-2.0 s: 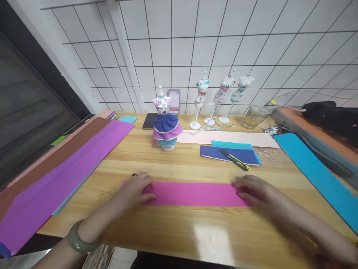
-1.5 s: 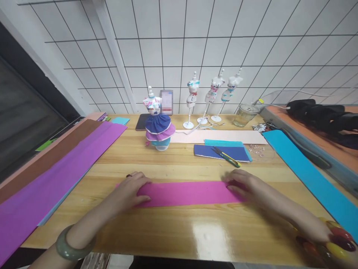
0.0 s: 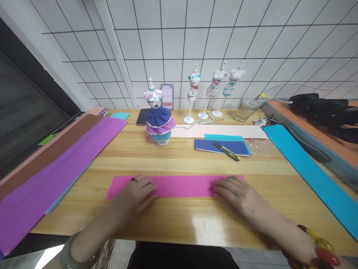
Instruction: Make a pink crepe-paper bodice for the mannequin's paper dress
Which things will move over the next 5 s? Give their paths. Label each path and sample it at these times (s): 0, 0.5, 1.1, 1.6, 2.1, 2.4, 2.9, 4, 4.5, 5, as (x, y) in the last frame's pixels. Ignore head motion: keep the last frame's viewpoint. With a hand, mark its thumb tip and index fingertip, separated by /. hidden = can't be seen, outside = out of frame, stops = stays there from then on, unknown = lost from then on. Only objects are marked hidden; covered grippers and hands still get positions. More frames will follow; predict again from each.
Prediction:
pink crepe-paper strip: (179, 186) (180, 186) (179, 184) (178, 174) (180, 175) (179, 176) (178, 176) (178, 175) (179, 172) (178, 175)
left hand: (154, 194)/(155, 195) (161, 190)/(163, 194) (147, 172)/(145, 179) (157, 171)/(160, 164) (168, 197)/(170, 172) (152, 170)/(154, 166) (149, 179)/(152, 163) stops
right hand: (220, 195)/(212, 192) (216, 191)/(207, 188) (226, 169)/(218, 167) (213, 181)/(202, 168) (206, 199)/(198, 175) (208, 191)/(202, 172) (206, 182)/(198, 165) (213, 184)/(211, 162) (150, 196)/(153, 167) (221, 192)/(220, 167)

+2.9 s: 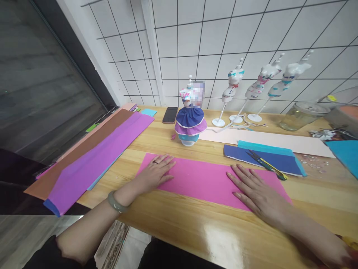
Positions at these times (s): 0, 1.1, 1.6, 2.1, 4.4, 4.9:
left hand: (173, 178)/(176, 163) (172, 180)/(176, 163) (171, 180)/(176, 163) (172, 179)/(176, 163) (145, 173)/(138, 179) (145, 172)/(135, 178)
right hand: (236, 195)/(229, 175) (248, 201)/(246, 174) (174, 196)/(178, 168) (258, 213)/(258, 183) unknown

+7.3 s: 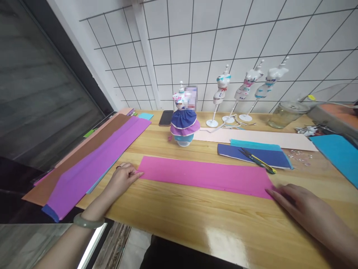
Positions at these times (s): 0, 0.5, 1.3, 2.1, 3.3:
left hand: (143, 172)/(132, 178) (145, 172)/(136, 175) (143, 173)/(138, 170) (149, 172)/(148, 164) (158, 192)/(155, 172)
right hand: (269, 195)/(271, 196) (270, 192)/(271, 186) (262, 197)/(237, 191) (260, 197)/(234, 190) (250, 200)/(228, 186)

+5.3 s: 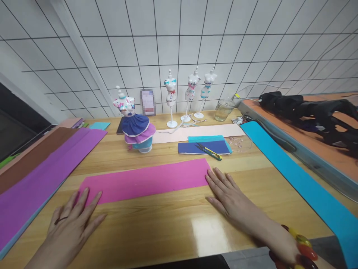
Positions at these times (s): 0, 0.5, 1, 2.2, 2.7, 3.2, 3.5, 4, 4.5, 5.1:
pink crepe-paper strip: (154, 181) (153, 180) (154, 185) (155, 192) (155, 198) (165, 177) (170, 162) (177, 159) (177, 151) (179, 148)
left hand: (97, 215)/(101, 194) (137, 215)/(136, 188) (135, 213)/(135, 191) (129, 207)/(130, 205) unknown
right hand: (208, 198)/(204, 176) (209, 188)/(201, 179) (209, 187)/(203, 183) (213, 177)/(212, 178) (208, 159)/(211, 162) (169, 116)/(166, 113) (187, 128)/(184, 123) (212, 156)/(205, 153) (205, 148)/(201, 154) (198, 159)/(207, 167)

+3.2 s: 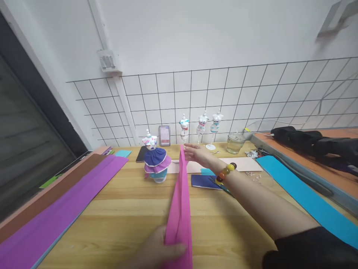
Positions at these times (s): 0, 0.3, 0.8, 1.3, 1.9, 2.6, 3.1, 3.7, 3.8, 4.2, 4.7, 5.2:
pink crepe-paper strip: (180, 211) (185, 194) (191, 192) (191, 184) (193, 180) (190, 179) (185, 172) (186, 174) stops
yellow and black thread snips: (220, 184) (220, 184) (220, 185) (220, 185) (225, 186) (226, 188) (220, 192) (216, 195) stops
left hand: (191, 242)/(195, 229) (193, 197)/(191, 194) (195, 185)/(192, 181) (192, 174)/(188, 171) (196, 174)/(197, 175) (201, 179)/(199, 178) (191, 169)/(188, 167) (196, 172)/(193, 171) (197, 172)/(194, 172) stops
right hand: (184, 149)/(181, 147) (200, 160)/(197, 156) (228, 192)/(221, 188) (219, 183)/(216, 189) (212, 194)/(223, 205) (213, 196)/(221, 205) (222, 189)/(218, 207) (217, 194)/(221, 215) (216, 194)/(221, 215) (216, 194)/(222, 214) (215, 195)/(225, 215) (215, 194)/(227, 214)

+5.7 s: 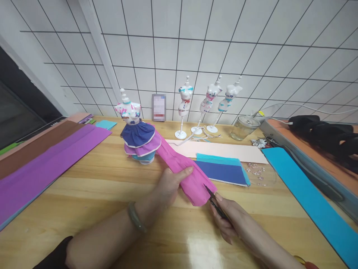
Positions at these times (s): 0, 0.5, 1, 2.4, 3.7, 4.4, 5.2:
pink crepe-paper strip: (181, 166) (182, 168) (182, 169) (187, 175) (188, 177) (183, 169) (191, 180)
yellow and black thread snips: (216, 203) (215, 202) (215, 202) (216, 200) (213, 197) (219, 212) (233, 193)
left hand: (196, 167)/(191, 165) (197, 172)/(196, 170) (198, 172)/(195, 169) (201, 178)/(200, 176) (206, 190)/(208, 177) (193, 166)/(196, 167) (206, 183)/(207, 182)
right hand: (213, 193)/(218, 218) (213, 193)/(220, 219) (212, 194)/(222, 220) (213, 194)/(224, 219) (213, 195)/(225, 220) (212, 198)/(217, 219) (213, 197)/(228, 205)

